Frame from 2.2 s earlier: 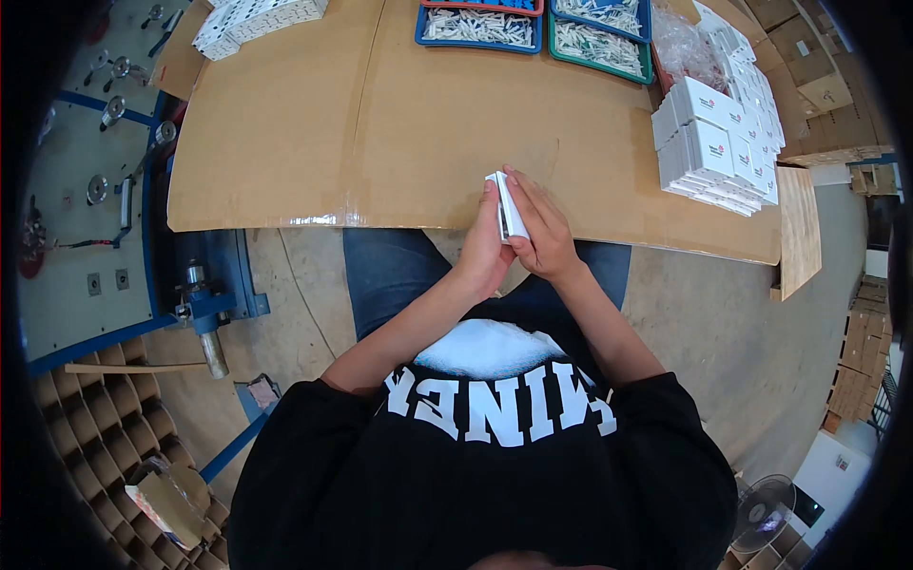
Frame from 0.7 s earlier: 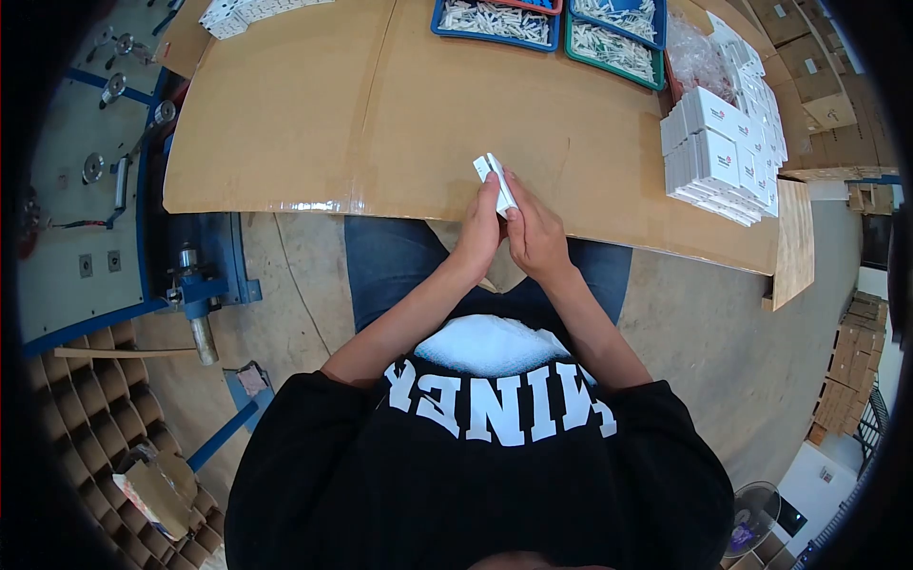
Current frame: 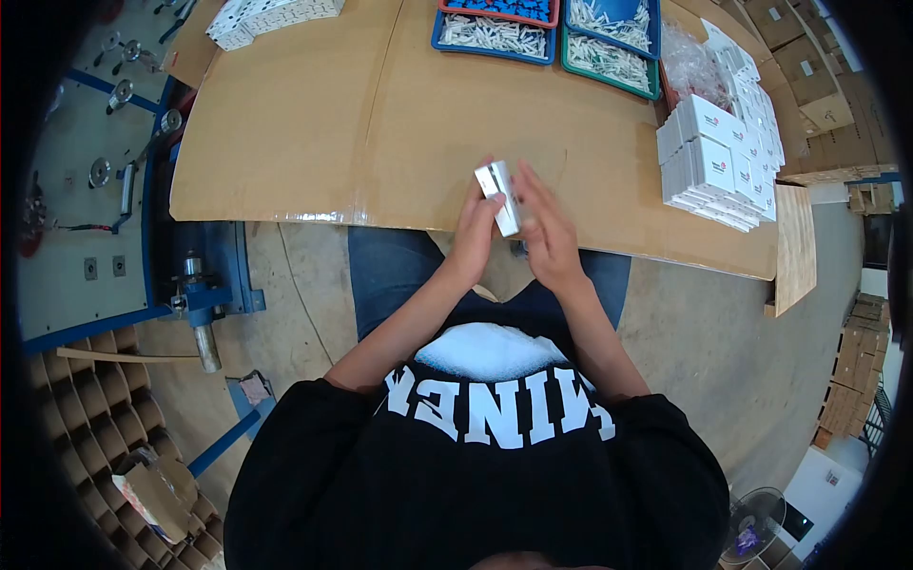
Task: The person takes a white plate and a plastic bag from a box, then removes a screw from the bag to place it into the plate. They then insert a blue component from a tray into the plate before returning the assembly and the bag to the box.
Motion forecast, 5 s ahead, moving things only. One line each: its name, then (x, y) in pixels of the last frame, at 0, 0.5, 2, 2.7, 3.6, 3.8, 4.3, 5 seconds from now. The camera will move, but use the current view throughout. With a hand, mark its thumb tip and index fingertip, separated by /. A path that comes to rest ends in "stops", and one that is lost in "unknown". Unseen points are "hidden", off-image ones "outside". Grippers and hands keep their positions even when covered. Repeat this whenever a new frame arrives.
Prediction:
white square socket base: (492, 194) (518, 202) (493, 196) (497, 198) (505, 218) (509, 219) (501, 196) (476, 171)
white square cover plate: (506, 198) (510, 207) (503, 193) (512, 192) (521, 218) (526, 218) (574, 190) (547, 179)
left hand: (495, 191)/(498, 170) (509, 194)/(511, 165) (484, 213)/(496, 168) (499, 214)/(496, 167) (495, 185)/(529, 193) (497, 187)/(532, 195) (485, 169)/(508, 163) (480, 198)/(456, 140)
right hand: (524, 218)/(521, 177) (518, 209)/(526, 178) (485, 202)/(492, 180) (515, 200)/(494, 184) (502, 255)/(521, 181) (516, 252)/(529, 182) (593, 179)/(573, 163) (554, 178)/(557, 155)

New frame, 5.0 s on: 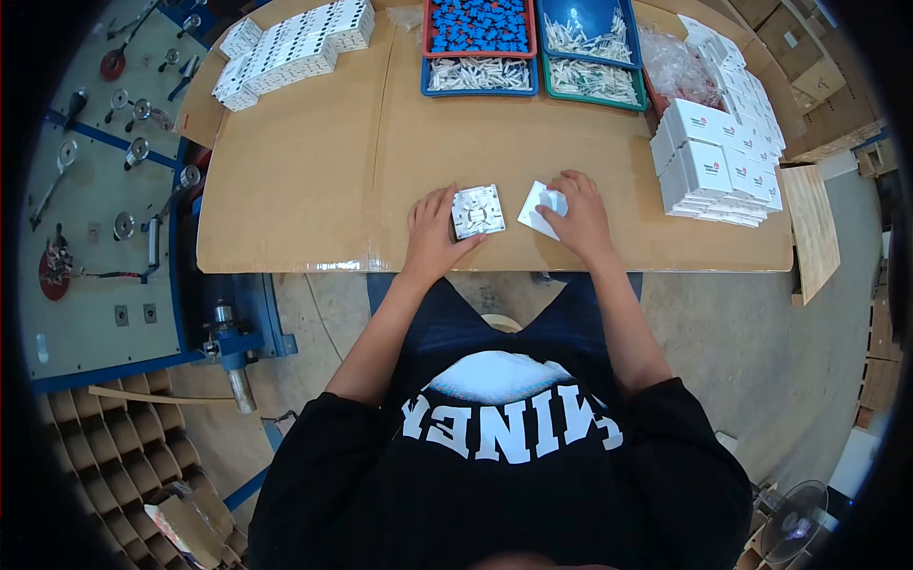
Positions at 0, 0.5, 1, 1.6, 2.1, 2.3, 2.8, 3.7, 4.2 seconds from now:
white square cover plate: (545, 209) (562, 197) stops
small clear plastic bag: hidden hidden hidden hidden (695, 48) (697, 46) (695, 45) (569, 180) (528, 217)
left hand: (481, 237)/(452, 185) (485, 225)/(465, 172) (440, 198)/(426, 214) (430, 204)/(433, 208) (450, 196)/(437, 176) (448, 194)/(438, 172) (447, 194)/(437, 173) (555, 164)/(557, 178) (513, 200)/(518, 212)
right hand: (550, 208)/(550, 186) (573, 211)/(567, 190) (679, 105)/(674, 104) (708, 53)/(701, 46) (701, 44)/(702, 45) (706, 45)/(706, 45) (704, 48)/(704, 47) (590, 189)/(587, 187) (541, 197)/(535, 204)

